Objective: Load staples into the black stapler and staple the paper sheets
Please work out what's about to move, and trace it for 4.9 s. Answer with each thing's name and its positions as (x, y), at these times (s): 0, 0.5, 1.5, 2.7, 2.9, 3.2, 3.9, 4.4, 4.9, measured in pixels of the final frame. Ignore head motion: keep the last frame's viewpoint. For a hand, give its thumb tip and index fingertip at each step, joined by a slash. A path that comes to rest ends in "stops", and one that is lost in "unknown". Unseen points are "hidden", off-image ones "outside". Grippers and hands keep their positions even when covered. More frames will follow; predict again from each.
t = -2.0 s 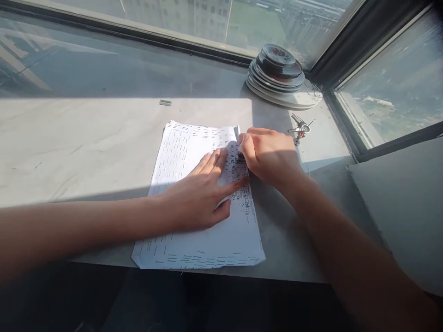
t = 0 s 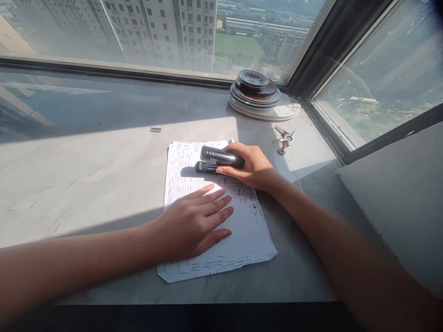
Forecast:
black stapler: (220, 160) (223, 161) (214, 147) (217, 166) stops
strip of staples: (156, 129) (156, 129) (156, 129) (156, 129) (156, 129) (156, 129) (166, 128) (174, 127) (181, 160)
strip of staples: hidden hidden hidden (216, 188) (216, 194) (235, 149) (243, 134) stops
right hand: (217, 169)/(223, 161) (241, 159)/(222, 151) (232, 160)/(213, 158) (225, 183)/(211, 166) (224, 205)/(214, 201) (237, 156)/(239, 158) (250, 143)/(244, 130) (259, 142)/(250, 139) (262, 143)/(252, 144)

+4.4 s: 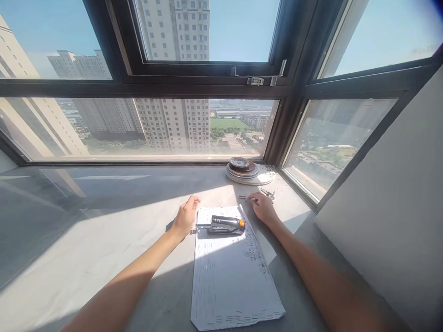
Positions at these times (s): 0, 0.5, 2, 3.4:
black stapler: (226, 226) (226, 226) (228, 227) (243, 230)
strip of staples: (198, 200) (203, 222) (201, 225) hidden
left hand: (195, 200)/(199, 204) (207, 226)/(213, 225) (199, 229)/(200, 228) (194, 201)/(181, 212)
right hand: (254, 202)/(247, 201) (256, 204)/(249, 204) (235, 214)/(233, 214) (234, 208)/(231, 200)

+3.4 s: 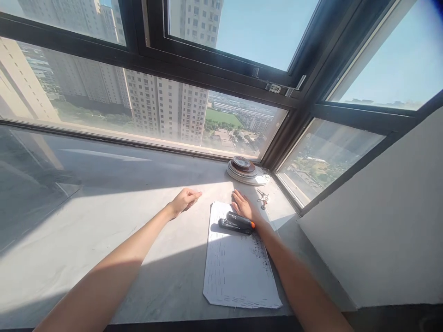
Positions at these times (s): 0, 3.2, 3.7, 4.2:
left hand: (202, 193)/(187, 201) (173, 248)/(184, 233) (180, 244)/(182, 229) (183, 245)/(183, 229)
right hand: (232, 203)/(230, 195) (247, 239)/(243, 223) (238, 235)/(237, 228) (237, 236)/(239, 229)

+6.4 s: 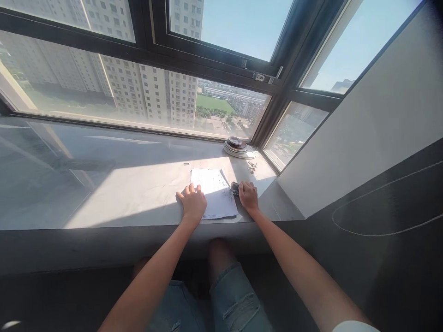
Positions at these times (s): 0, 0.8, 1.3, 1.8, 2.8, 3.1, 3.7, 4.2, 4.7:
black stapler: (236, 189) (235, 188) (233, 189) (248, 181) (214, 187) (212, 187) (211, 185) (212, 185) (225, 178)
left hand: (200, 193)/(199, 186) (201, 193)/(200, 187) (201, 193)/(200, 187) (200, 193)/(199, 187) (197, 193)/(192, 185) (197, 193)/(192, 185) (200, 181)/(202, 178) (208, 182)/(207, 187) (228, 187)/(223, 198)
right hand: (241, 183)/(242, 192) (240, 184)/(237, 184) (230, 189)/(226, 187) (249, 182)/(249, 177) (221, 180)/(216, 183) (213, 191)/(209, 184) (219, 187)/(211, 189) (213, 190)/(210, 183) (231, 185)/(227, 186)

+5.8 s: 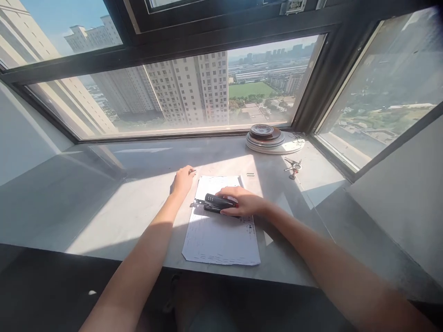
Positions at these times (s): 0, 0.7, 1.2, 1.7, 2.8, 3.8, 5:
black stapler: (219, 205) (232, 184) (231, 184) (231, 184) (230, 187) (233, 201) (233, 201)
strip of staples: (193, 171) (214, 180) hidden hidden hidden hidden hidden
left hand: (193, 173)/(195, 173) (213, 180)/(220, 178) (214, 185)/(219, 181) (215, 186)/(219, 181) (213, 188)/(214, 186) (201, 167)/(206, 170) (124, 167)/(140, 179)
right hand: (221, 215)/(215, 204) (233, 186)/(230, 179) (233, 186)/(230, 180) (233, 186)/(231, 179) (233, 188)/(229, 181) (246, 189)/(249, 188) (186, 190)/(186, 178)

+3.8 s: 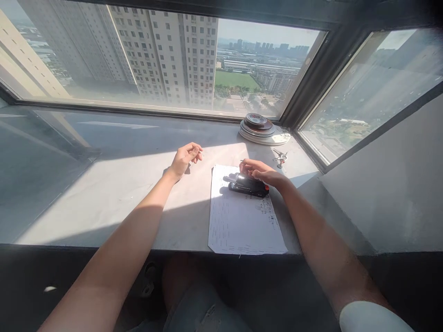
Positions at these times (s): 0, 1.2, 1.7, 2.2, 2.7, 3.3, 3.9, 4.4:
black stapler: (249, 186) (249, 186) (249, 186) (249, 186) (249, 186) (227, 184) (227, 179) (225, 179)
left hand: (200, 148)/(202, 153) (101, 140)/(124, 157) (113, 135)/(129, 154) (142, 129)/(148, 152) (212, 173)/(206, 179) (208, 178)/(210, 177) stops
right hand: (244, 173)/(244, 173) (177, 174)/(177, 161) (199, 174)/(203, 156) (216, 168)/(219, 154) (244, 151)/(242, 159) (229, 180)/(233, 179) (229, 184)/(231, 181) (234, 163)/(228, 174)

